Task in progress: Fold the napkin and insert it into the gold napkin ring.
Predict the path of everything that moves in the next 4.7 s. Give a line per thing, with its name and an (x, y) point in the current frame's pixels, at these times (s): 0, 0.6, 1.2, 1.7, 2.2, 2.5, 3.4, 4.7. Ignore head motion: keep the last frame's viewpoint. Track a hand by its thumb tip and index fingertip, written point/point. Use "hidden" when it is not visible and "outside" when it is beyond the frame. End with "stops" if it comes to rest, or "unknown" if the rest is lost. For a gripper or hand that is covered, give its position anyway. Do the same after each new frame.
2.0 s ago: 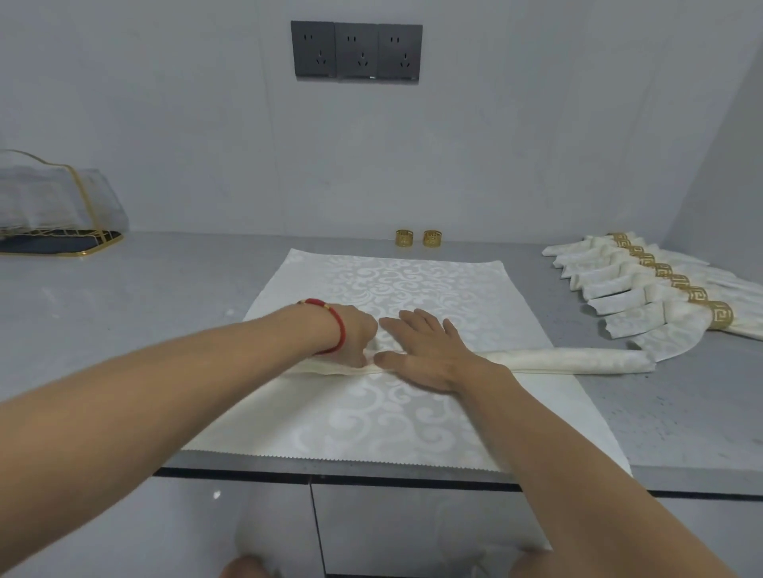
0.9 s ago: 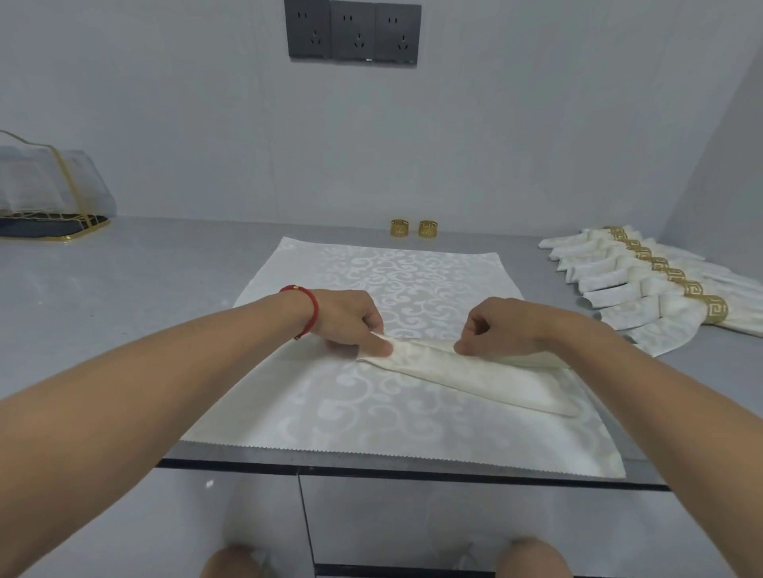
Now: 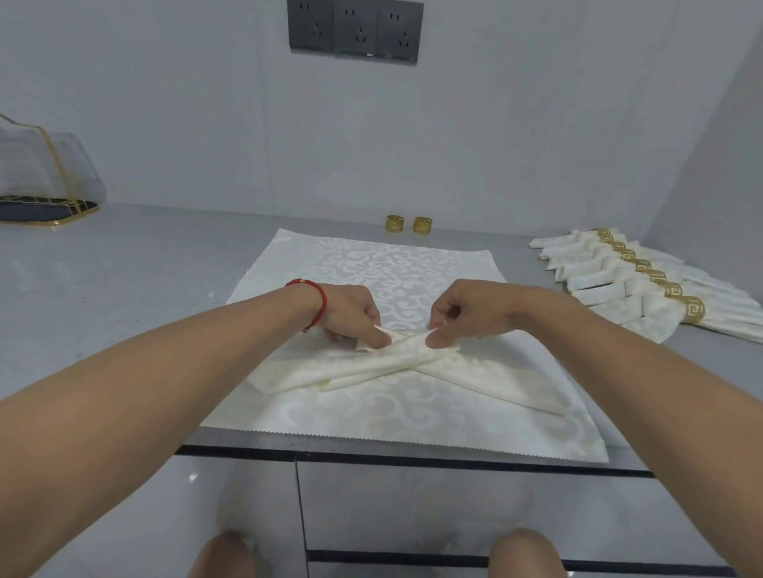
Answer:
cream patterned napkin: (408, 353) (407, 351) (408, 350) (415, 331) (412, 340) (413, 339) (420, 332) (396, 297)
left hand: (390, 339)/(372, 344) (411, 332)/(374, 347) (398, 339)/(400, 326) (407, 328)/(400, 326) (406, 326)/(411, 328) (409, 342)/(402, 327) (409, 323)/(404, 316) (387, 300)/(389, 291)
right hand: (426, 342)/(438, 342) (416, 343)/(435, 338) (421, 350)/(403, 326) (424, 326)/(412, 326) (415, 342)/(419, 331) (420, 330)/(428, 329) (420, 312)/(422, 318) (394, 299)/(389, 291)

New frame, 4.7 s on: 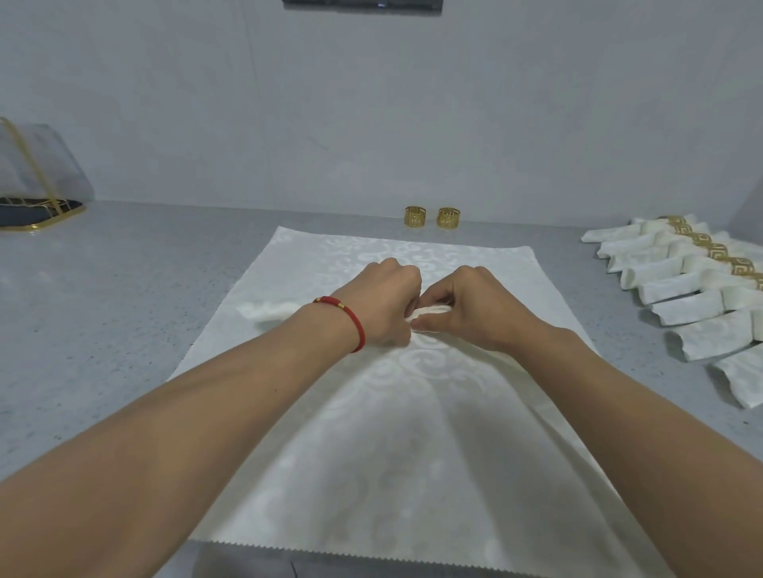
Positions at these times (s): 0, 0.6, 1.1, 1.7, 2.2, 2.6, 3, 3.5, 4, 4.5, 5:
cream patterned napkin: (417, 319) (368, 260) (363, 250) (370, 236) (388, 251) (414, 256) (420, 257) (431, 258) (446, 260) (444, 268) (442, 280)
gold napkin ring: (448, 218) (444, 213) (448, 209) (483, 267) (466, 264) (445, 270) (452, 256) (465, 258) (479, 261) (467, 264) (441, 264)
left hand: (406, 323)/(407, 313) (348, 266)/(348, 265) (340, 277)/(342, 267) (341, 261)/(341, 259) (362, 269)/(362, 265) (388, 269)/(390, 268) (397, 280)/(397, 269) (400, 276)/(403, 265) (412, 258)/(417, 265) (467, 301)/(466, 227) (465, 278)/(461, 258)
right hand: (414, 321)/(408, 310) (453, 225)/(451, 216) (451, 212)/(454, 224) (478, 271)/(483, 257) (460, 282)/(466, 252) (440, 287)/(450, 257) (447, 263)/(477, 258) (478, 263)/(470, 271) (470, 255)/(470, 263) (466, 269)/(492, 288) (452, 271)/(454, 274)

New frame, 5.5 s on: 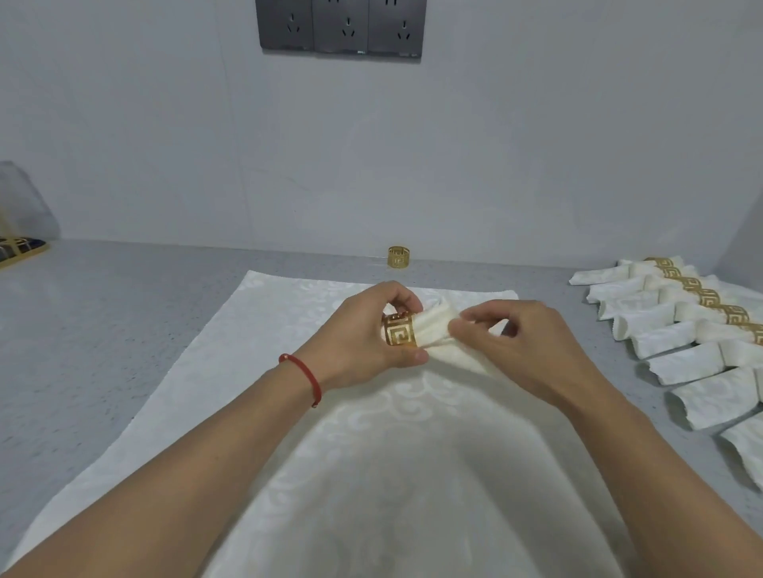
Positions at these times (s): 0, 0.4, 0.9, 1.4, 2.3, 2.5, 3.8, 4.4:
cream patterned napkin: (427, 328) (428, 324) (424, 355) (417, 365) (526, 341) (689, 391) outside outside
gold napkin ring: (399, 330) (430, 318) (425, 351) (418, 359) (532, 334) (701, 387) outside outside
left hand: (427, 358)/(419, 313) (415, 304)/(414, 310) (409, 363)/(410, 336) (426, 374)/(422, 347) (474, 332)/(465, 327) (602, 362)/(587, 365) outside (438, 480)/(440, 426)
right hand: (454, 320)/(458, 316) (457, 307)/(453, 322) (447, 335)/(482, 360) (444, 340)/(481, 361) (544, 300)/(580, 343) (710, 344)/(748, 384) outside (519, 476)/(515, 423)

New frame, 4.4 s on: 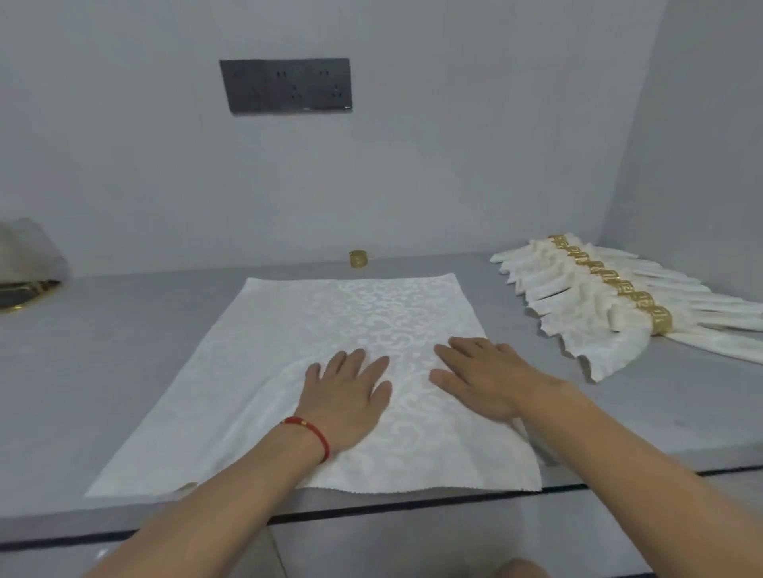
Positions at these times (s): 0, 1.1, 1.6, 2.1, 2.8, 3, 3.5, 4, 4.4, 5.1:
cream patterned napkin: (355, 358) (334, 383) (332, 400) (343, 365) stops
left hand: (384, 383)/(386, 356) (250, 505)/(296, 468) (270, 361)/(250, 391) (296, 298)/(290, 305) (300, 295)/(295, 299) (301, 295)/(297, 298) (331, 294)/(334, 285) (329, 295)/(327, 293) (323, 284)/(328, 292) (322, 287)/(328, 296)
right hand: (433, 372)/(437, 349) (429, 498)/(375, 454) (389, 336)/(431, 367) (373, 288)/(379, 295) (339, 307)/(343, 304) (340, 302)/(348, 299) (349, 280)/(354, 276) (352, 287)/(340, 288) (358, 296)/(352, 299) (360, 292)/(347, 290)

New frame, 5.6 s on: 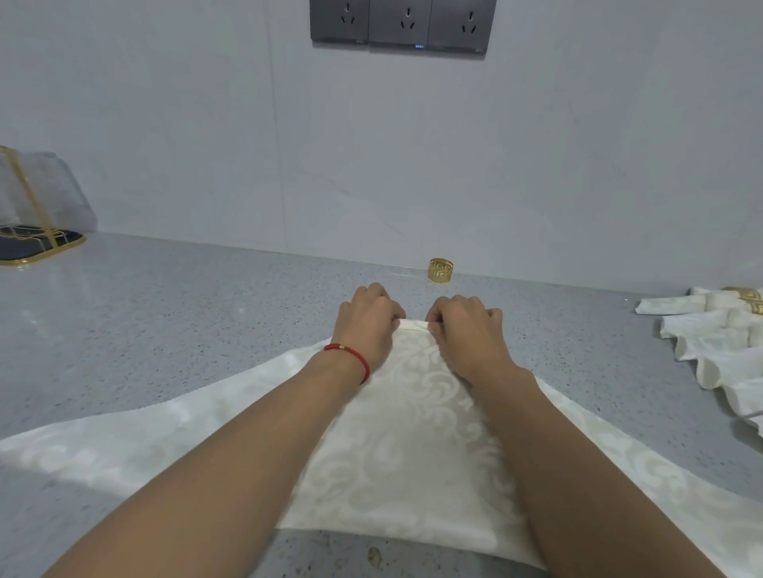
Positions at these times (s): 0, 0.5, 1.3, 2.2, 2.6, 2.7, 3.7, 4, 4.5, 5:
cream patterned napkin: (403, 439) (403, 440) (400, 434) (405, 440) (405, 440) (406, 441) (407, 443) (413, 426) (411, 415) (409, 410)
left hand: (389, 317)/(399, 325) (367, 327)/(387, 313) (375, 331)/(390, 338) (363, 332)/(365, 355) (356, 346)/(372, 350) (346, 348)/(367, 355) (356, 366)/(365, 367) (343, 364)/(365, 365) (338, 353)/(354, 354) (343, 363)/(357, 365)
right hand: (444, 322)/(432, 324) (442, 327)/(427, 331) (453, 341)/(448, 339) (462, 348)/(454, 351) (475, 363)/(458, 366) (480, 368)/(455, 370) (481, 380)/(476, 382) (486, 384)/(472, 384) (479, 373)/(472, 373) (469, 378)/(470, 381)

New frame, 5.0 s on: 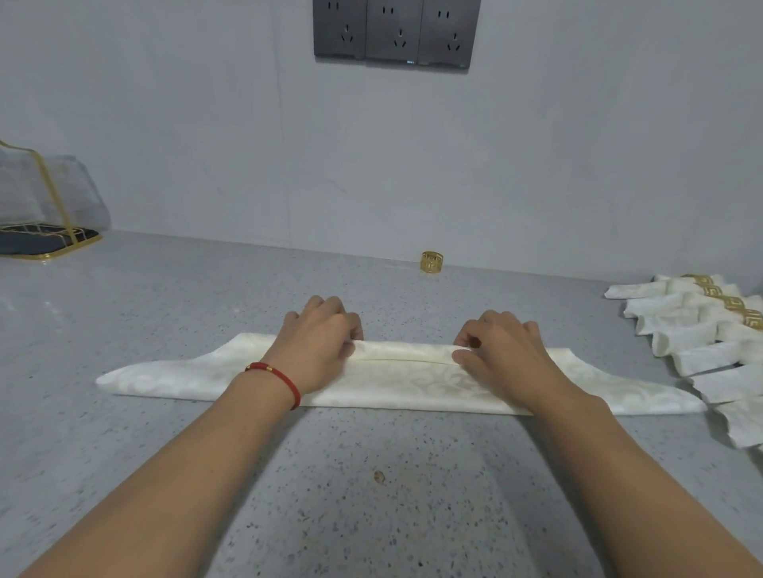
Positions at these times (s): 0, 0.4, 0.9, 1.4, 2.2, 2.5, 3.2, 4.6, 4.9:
cream patterned napkin: (405, 377) (403, 372) (405, 365) (404, 370) (391, 383) (385, 386) (393, 388) (438, 393) (443, 395)
left hand: (348, 337)/(360, 339) (337, 344)/(361, 344) (340, 342)/(356, 343) (343, 352)/(360, 347) (382, 409)/(368, 367) (361, 391)/(356, 384) (344, 374)/(337, 364) (405, 393)/(389, 394) (408, 393)/(386, 392)
right hand: (457, 348)/(458, 352) (448, 361)/(460, 364) (463, 358)/(454, 354) (451, 363)/(447, 357) (376, 365)/(391, 328) (381, 364)/(392, 333) (362, 373)/(385, 334) (476, 373)/(484, 354) (471, 372)/(474, 392)

